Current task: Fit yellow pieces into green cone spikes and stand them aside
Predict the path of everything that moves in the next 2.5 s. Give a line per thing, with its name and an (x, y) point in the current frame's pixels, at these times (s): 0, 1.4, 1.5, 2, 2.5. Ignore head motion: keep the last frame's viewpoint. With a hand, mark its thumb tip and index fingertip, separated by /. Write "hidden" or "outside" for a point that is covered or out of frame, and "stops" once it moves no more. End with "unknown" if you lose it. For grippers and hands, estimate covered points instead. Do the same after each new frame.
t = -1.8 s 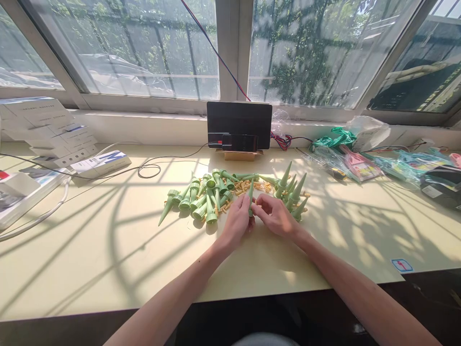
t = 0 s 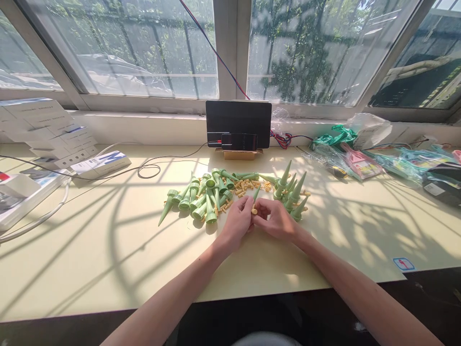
right hand: (251, 217)/(260, 219) (251, 202)/(256, 219) (250, 204)/(254, 218) (244, 214)/(251, 215) (251, 201)/(254, 213)

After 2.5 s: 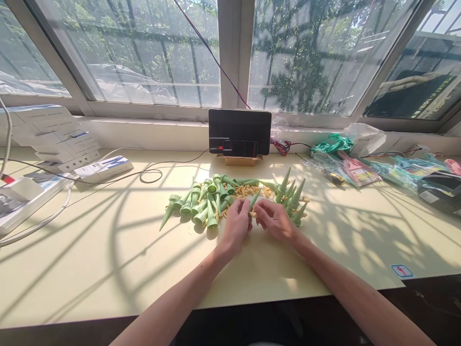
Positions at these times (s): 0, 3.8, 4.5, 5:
green cone spike: (253, 203) (293, 166) (290, 169) (290, 169)
small yellow valve piece: (254, 214) hidden (296, 171) (296, 171)
left hand: (252, 200)/(250, 210) (252, 203)/(255, 218) (268, 222)/(258, 232) (270, 227)/(265, 239)
right hand: (252, 207)/(255, 218) (291, 164)/(294, 168) (256, 180)/(254, 182) (252, 189)/(249, 184)

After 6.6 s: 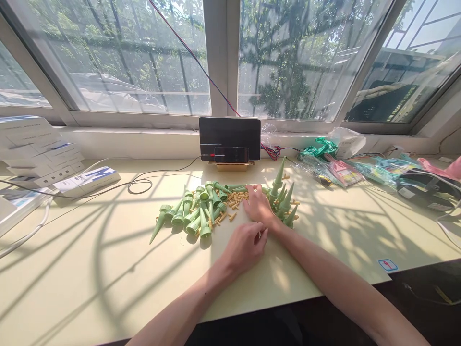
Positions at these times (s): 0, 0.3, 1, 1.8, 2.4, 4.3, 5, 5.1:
green cone spike: (237, 188) (237, 188) (237, 189) (239, 189) (231, 200) (236, 205) stops
left hand: (264, 231)/(256, 244) (265, 231)/(258, 243) (265, 232)/(257, 243) (241, 204)/(246, 217) (229, 194)/(230, 197) (252, 204)/(244, 204) (235, 202)/(236, 206) (236, 203)/(237, 206)
right hand: (245, 199)/(245, 191) (245, 199)/(244, 192) (244, 198)/(241, 194) (248, 191)/(244, 185) (240, 203)/(238, 199) (238, 210)/(244, 209) (249, 195)/(251, 201) (249, 195)/(251, 201)

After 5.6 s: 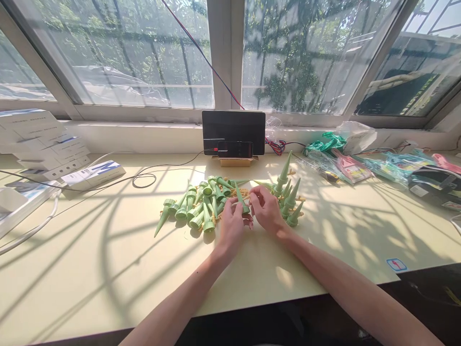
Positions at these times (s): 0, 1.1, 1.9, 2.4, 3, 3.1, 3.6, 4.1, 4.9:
right hand: (251, 194)/(250, 197) (247, 197)/(248, 202) (245, 194)/(248, 202) (245, 195)/(250, 206) (245, 194)/(251, 207) (244, 195)/(251, 207) (244, 197)/(254, 210) (241, 199)/(248, 215) (244, 195)/(253, 214)

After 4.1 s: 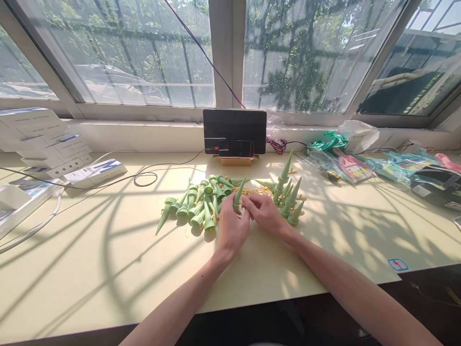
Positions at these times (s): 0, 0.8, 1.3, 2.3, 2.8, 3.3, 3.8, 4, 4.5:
left hand: (247, 204)/(243, 193) (243, 200)/(247, 190) (244, 200)/(244, 192) (243, 198)/(249, 207) (243, 199)/(246, 196) (243, 198)/(244, 194) (244, 195)/(247, 201) (244, 196)/(246, 199) (243, 199)/(245, 192)
right hand: (242, 198)/(249, 214) (245, 194)/(254, 213) (244, 194)/(254, 211) (246, 197)/(258, 210) (245, 198)/(256, 211) (244, 198)/(257, 210) (246, 196)/(256, 211) (245, 197)/(255, 212) (244, 195)/(256, 207)

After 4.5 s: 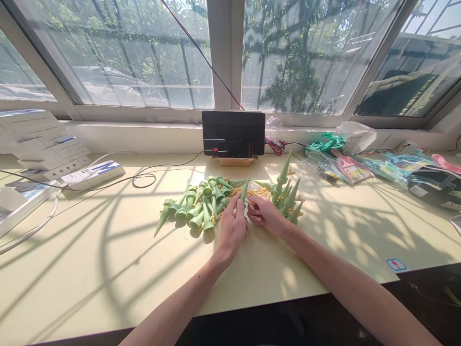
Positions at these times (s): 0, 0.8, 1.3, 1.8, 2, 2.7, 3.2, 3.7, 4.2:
left hand: (242, 200)/(244, 193) (247, 200)/(244, 192) (250, 202)/(246, 192) (247, 202)/(247, 194) (250, 204)/(245, 192) (251, 201)/(255, 207) (250, 206)/(251, 198) (247, 206)/(248, 192) (246, 204)/(251, 196)

